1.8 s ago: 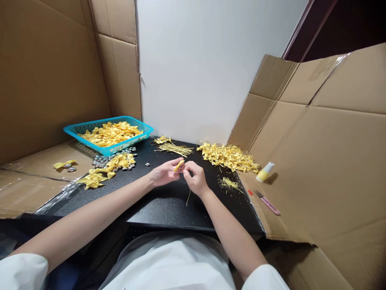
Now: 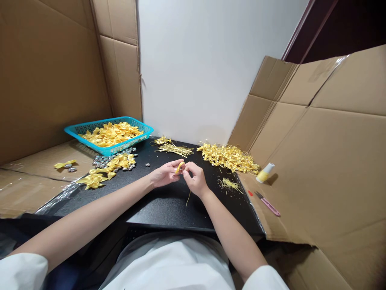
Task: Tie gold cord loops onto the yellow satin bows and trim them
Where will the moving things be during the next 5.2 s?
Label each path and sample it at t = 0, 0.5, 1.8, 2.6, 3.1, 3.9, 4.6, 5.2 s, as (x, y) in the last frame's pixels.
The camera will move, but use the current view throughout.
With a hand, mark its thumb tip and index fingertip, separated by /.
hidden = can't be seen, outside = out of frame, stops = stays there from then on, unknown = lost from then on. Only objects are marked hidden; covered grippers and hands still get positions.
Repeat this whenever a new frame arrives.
yellow satin bow: (180, 167) (181, 167) (183, 175) (179, 174) stops
gold cord: (189, 193) (189, 190) (197, 161) (191, 176) (190, 180) (185, 177) stops
small round silver ornament: (148, 164) (148, 164) (148, 164) (148, 164) (161, 166) (181, 169) stops
left hand: (178, 171)/(182, 162) (180, 171)/(183, 162) (184, 178)/(188, 170) (172, 169)/(175, 163) (161, 167)/(160, 168) (182, 171)/(184, 169) (183, 173)/(183, 171) (182, 176)/(182, 175)
right hand: (185, 171)/(186, 178) (182, 169)/(181, 173) (209, 152)/(208, 153) (200, 155)/(201, 157) (187, 166)/(186, 166) (183, 169)/(182, 173) (182, 172)/(180, 175) (181, 174)/(180, 178)

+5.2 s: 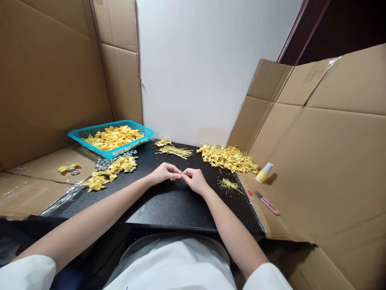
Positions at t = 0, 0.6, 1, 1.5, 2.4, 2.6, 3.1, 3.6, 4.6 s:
gold cord: (185, 178) (184, 178) (183, 174) (178, 162) (186, 169) (190, 166) (189, 160) (193, 160) (196, 167)
small round silver ornament: (182, 172) (182, 171) (182, 173) (184, 176) (188, 178) (188, 177) (185, 176) hidden hidden
left hand: (182, 177)/(182, 176) (182, 170)/(182, 170) (179, 163)/(177, 165) (171, 152)/(169, 155) (181, 170)/(182, 167) (183, 179)/(185, 172) (188, 176)/(188, 177) (189, 177)/(190, 176) (188, 181)/(184, 180)
right hand: (181, 175)/(181, 179) (181, 172)/(182, 170) (182, 173)/(182, 173) (185, 178)/(184, 177) (187, 162)/(186, 163) (190, 154)/(190, 155) (190, 143)/(191, 144) (199, 137)/(200, 140) (208, 139)/(210, 144)

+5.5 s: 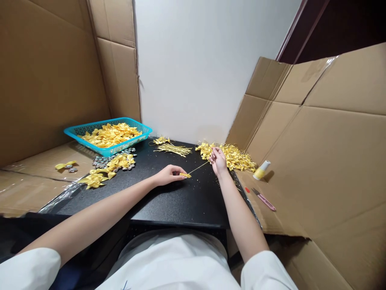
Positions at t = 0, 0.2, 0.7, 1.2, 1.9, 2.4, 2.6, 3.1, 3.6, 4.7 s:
gold cord: (200, 167) (201, 169) (200, 172) (200, 174) (196, 170) (196, 167) (196, 168) (196, 166) (190, 174) (193, 173)
right hand: (211, 147)/(213, 149) (210, 152)/(212, 154) (208, 154)/(209, 156) (206, 156)/(207, 158) (210, 151)/(211, 152) (210, 151)/(209, 152) (208, 152)/(208, 152) (212, 151)/(213, 152) (193, 172)/(192, 169) (200, 169)/(199, 169)

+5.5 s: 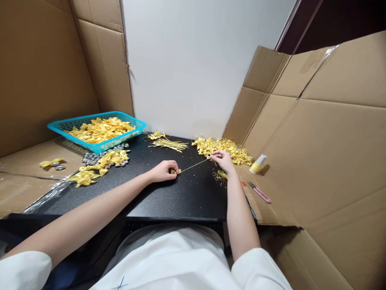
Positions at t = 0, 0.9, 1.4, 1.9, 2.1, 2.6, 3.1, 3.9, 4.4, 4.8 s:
gold cord: (195, 165) (192, 162) (191, 163) (190, 164) (190, 163) (190, 162) (187, 174) (181, 175) stops
left hand: (176, 175)/(178, 175) (179, 176)/(179, 175) (180, 175)/(179, 173) (179, 172)/(178, 172) (179, 169)/(178, 167) (179, 168)/(177, 167) stops
right hand: (209, 157)/(212, 155) (208, 145)/(209, 148) (208, 143)/(208, 148) (205, 146)/(207, 147) (204, 147)/(206, 148) (204, 148)/(205, 149) (192, 155)/(194, 158) (181, 171)/(181, 172) stops

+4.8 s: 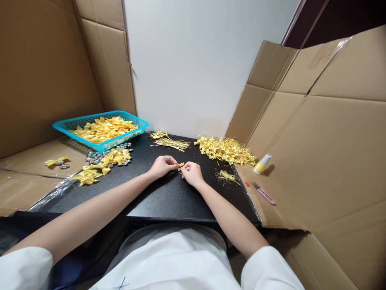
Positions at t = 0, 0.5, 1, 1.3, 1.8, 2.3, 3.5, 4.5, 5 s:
gold cord: (182, 176) (182, 176) (182, 176) (182, 175) (182, 174) (187, 175) (189, 150) (191, 158) (193, 157)
right hand: (182, 170)/(182, 172) (182, 170)/(182, 172) (182, 168)/(181, 171) (182, 168)/(181, 171) (180, 168)/(180, 171) (186, 160)/(185, 161) (197, 127)/(199, 128) (207, 143)/(209, 147) (209, 144)/(212, 149)

